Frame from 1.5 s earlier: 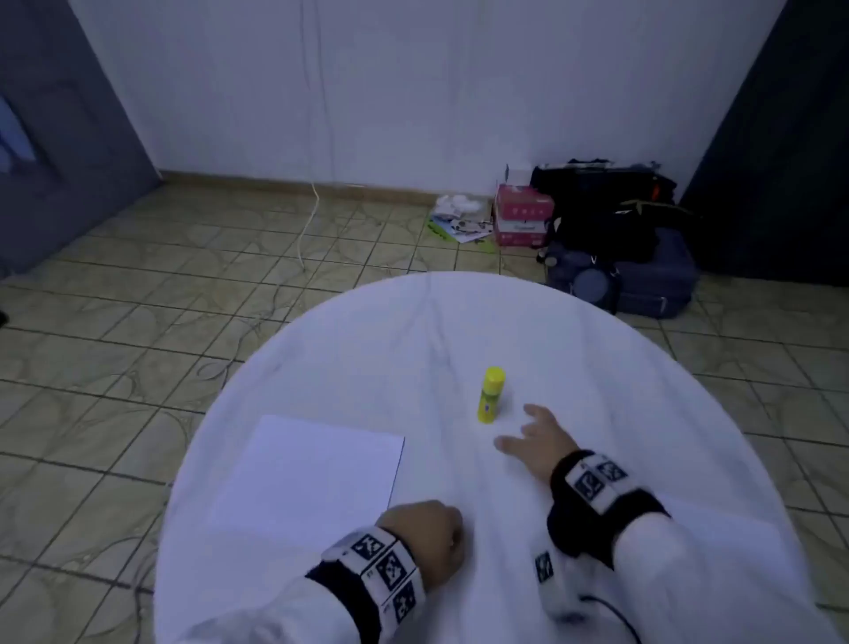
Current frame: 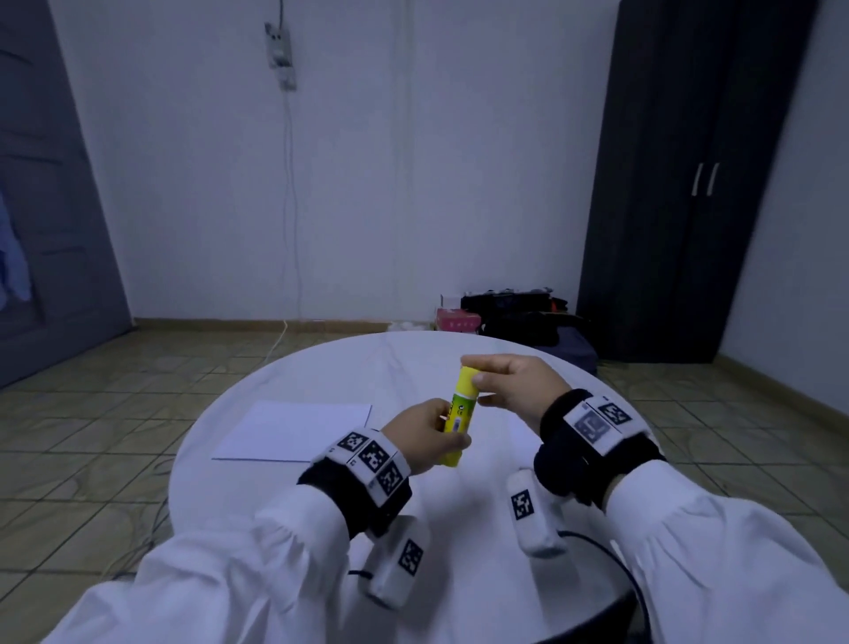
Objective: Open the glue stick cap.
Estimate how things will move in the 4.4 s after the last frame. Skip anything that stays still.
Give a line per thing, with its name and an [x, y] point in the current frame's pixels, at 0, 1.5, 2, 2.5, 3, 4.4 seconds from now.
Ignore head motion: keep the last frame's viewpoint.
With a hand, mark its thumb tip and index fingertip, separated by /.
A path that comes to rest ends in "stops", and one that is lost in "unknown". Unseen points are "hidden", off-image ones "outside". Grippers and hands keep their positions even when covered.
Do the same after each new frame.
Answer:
yellow glue stick: [459, 422] [401, 419] [427, 390] [442, 385] [432, 380] [419, 382]
yellow glue stick cap: [468, 380] [434, 394] stops
left hand: [477, 436]/[464, 425] [408, 405]/[408, 410] [439, 389]/[433, 382] [444, 376]/[445, 367] [430, 370]/[432, 363] [420, 372]/[424, 366]
right hand: [471, 378]/[460, 359] [432, 388]/[438, 380] [430, 417]/[435, 403] [466, 386]/[444, 414] [459, 381]/[442, 413] [442, 389]/[433, 407]

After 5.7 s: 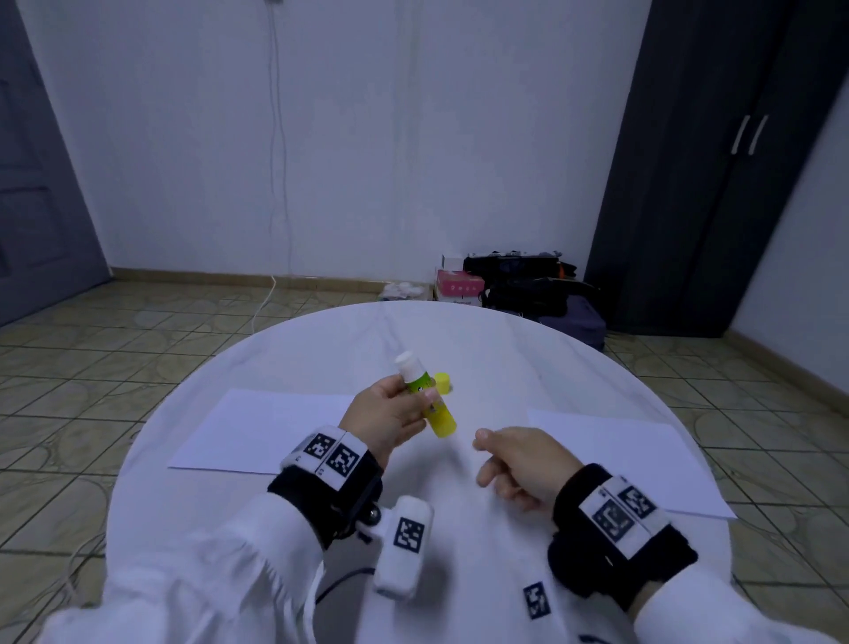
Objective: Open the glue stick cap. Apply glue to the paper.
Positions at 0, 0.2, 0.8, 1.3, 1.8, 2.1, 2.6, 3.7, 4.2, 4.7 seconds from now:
yellow glue stick: [427, 394] [417, 405] [425, 411] [427, 414] [427, 414] [427, 414] [428, 410] [438, 454] [474, 446] [355, 524]
white paper sheet: [624, 458] [624, 458] [615, 452] [612, 454] [443, 490] [445, 542] stops
left hand: [434, 393]/[434, 380] [425, 411]/[421, 394] [428, 433]/[412, 410] [417, 447]/[397, 416] [394, 547]/[393, 526] [365, 584]/[378, 516] [363, 568]/[395, 509] [358, 578]/[379, 531] [357, 588]/[368, 487] [354, 610]/[366, 518]
right hand: [478, 428]/[474, 450] [549, 461]/[552, 436] [584, 480]/[587, 485] [599, 461]/[596, 476] [418, 550]/[412, 539] [418, 464]/[448, 474] [420, 416]/[433, 420] [421, 458]/[446, 445] [456, 447]/[483, 446] [337, 525]/[367, 517]

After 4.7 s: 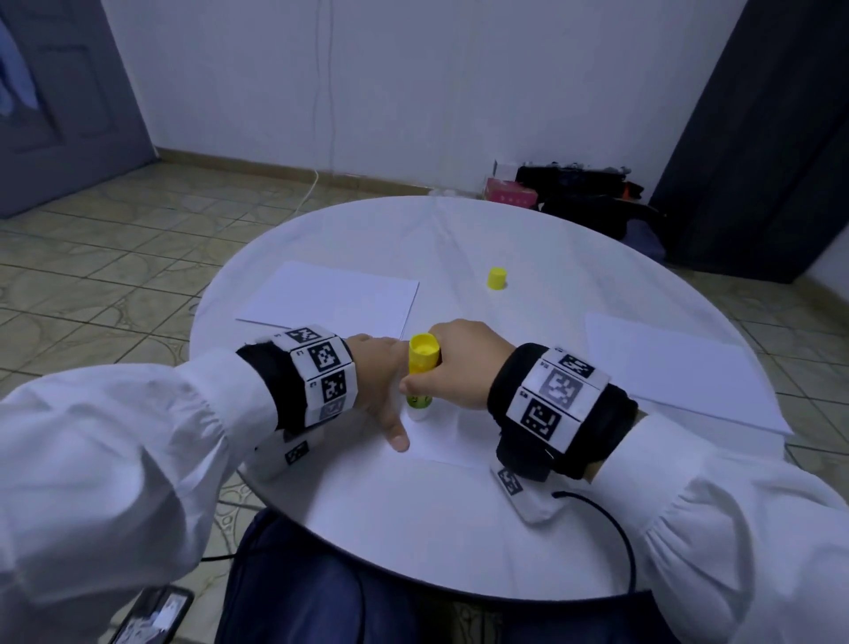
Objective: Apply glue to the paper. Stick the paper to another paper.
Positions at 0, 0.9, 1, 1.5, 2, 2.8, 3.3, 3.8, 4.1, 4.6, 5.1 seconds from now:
yellow glue stick: [421, 376] [599, 359] [592, 363] [618, 445] [657, 386] [705, 361] stops
white paper sheet: [332, 300] [332, 300] [332, 300] [332, 300] [332, 300] [332, 300] [332, 300] [337, 301] [334, 299] [388, 228] [523, 337]
left hand: [409, 452]/[419, 384] [408, 444]/[455, 375] [407, 445]/[455, 375] [406, 447]/[452, 375] [405, 447]/[452, 378] [402, 441]/[445, 365] [305, 308]/[292, 285] [288, 311]/[262, 307] [290, 319]/[265, 315] [308, 272]/[297, 245] [425, 365]/[435, 356]
right hand: [400, 378]/[431, 373] [570, 351]/[597, 358] [565, 355]/[594, 360] [587, 444]/[615, 442] [640, 395]/[642, 386] [675, 423]/[712, 427] [409, 308]/[442, 304] [363, 314]/[405, 301] [367, 313]/[396, 293] [451, 248]/[450, 237] [597, 394]/[611, 388]

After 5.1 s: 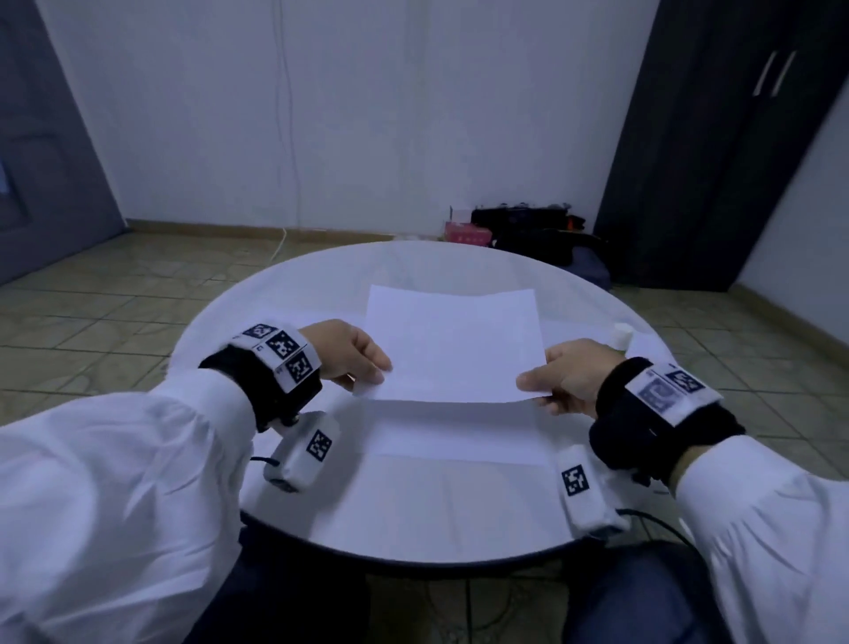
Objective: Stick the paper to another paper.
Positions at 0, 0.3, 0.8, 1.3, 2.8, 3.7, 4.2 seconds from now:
white paper sheet: [454, 345] [454, 398] [444, 411] [452, 412] stops
left hand: [377, 380]/[384, 371] [379, 433]/[382, 419] [374, 430]/[381, 416] [378, 435]/[381, 417] [376, 439]/[382, 420] [374, 439]/[380, 421] [377, 440]/[388, 393]
right hand: [520, 387]/[531, 380] [518, 437]/[543, 437] [513, 452]/[538, 445] [525, 452]/[534, 444] [526, 448]/[542, 430] [525, 449]/[534, 427] [522, 444]/[520, 394]

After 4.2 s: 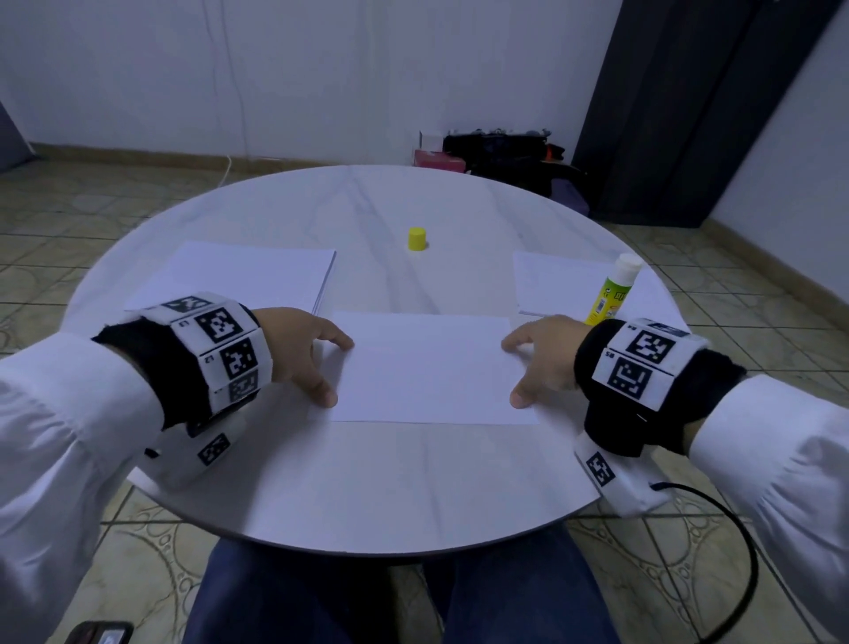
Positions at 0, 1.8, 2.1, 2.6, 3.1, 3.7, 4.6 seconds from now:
white paper sheet: [427, 367] [446, 356] [423, 377] stops
left hand: [339, 401]/[352, 344] [471, 357]/[450, 241] [479, 382]/[450, 283] [385, 422]/[387, 314] [323, 427]/[364, 318] [328, 422]/[351, 307] [388, 384]/[358, 283]
right hand: [511, 399]/[507, 341] [510, 420]/[487, 334] [515, 418]/[488, 318] [517, 417]/[487, 318] [434, 417]/[377, 357] [453, 421]/[415, 324] [528, 424]/[485, 302]

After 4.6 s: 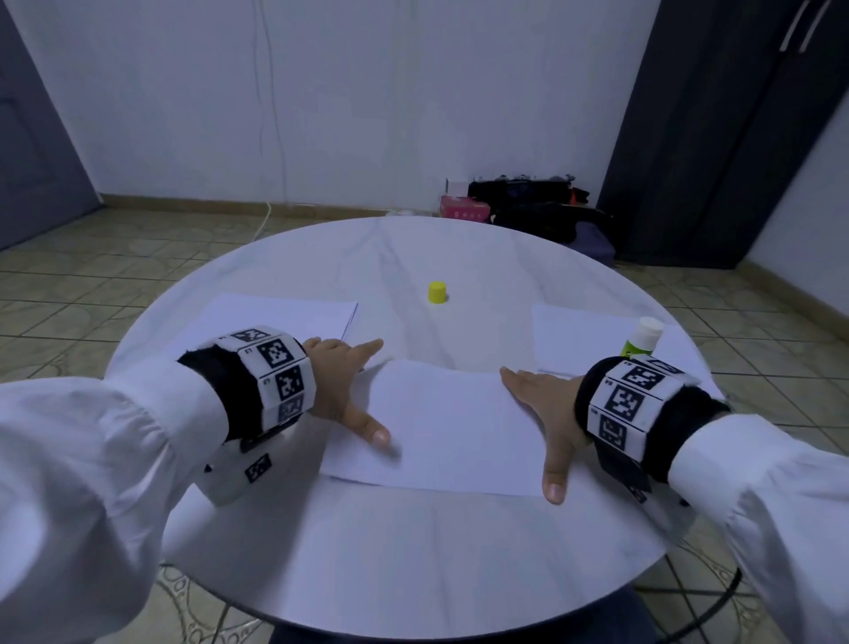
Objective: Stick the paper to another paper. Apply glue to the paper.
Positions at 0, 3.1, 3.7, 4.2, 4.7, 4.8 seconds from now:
yellow glue stick: [639, 347] [639, 347] [639, 347] [640, 358] [568, 412] [542, 417]
white paper sheet: [444, 428] hidden hidden [422, 338] stops
white paper sheet: [613, 345] [613, 345] [615, 334] [627, 323] [499, 455] [475, 466]
left hand: [401, 448]/[377, 339] [548, 341]/[531, 323] [559, 321]/[548, 269] [536, 316]/[548, 317] [394, 426]/[406, 418] [373, 465]/[387, 438]
right hand: [545, 493]/[502, 360] [701, 379]/[650, 351] [680, 377]/[653, 352] [620, 372]/[620, 360] [542, 404]/[565, 412] [521, 414]/[548, 420]

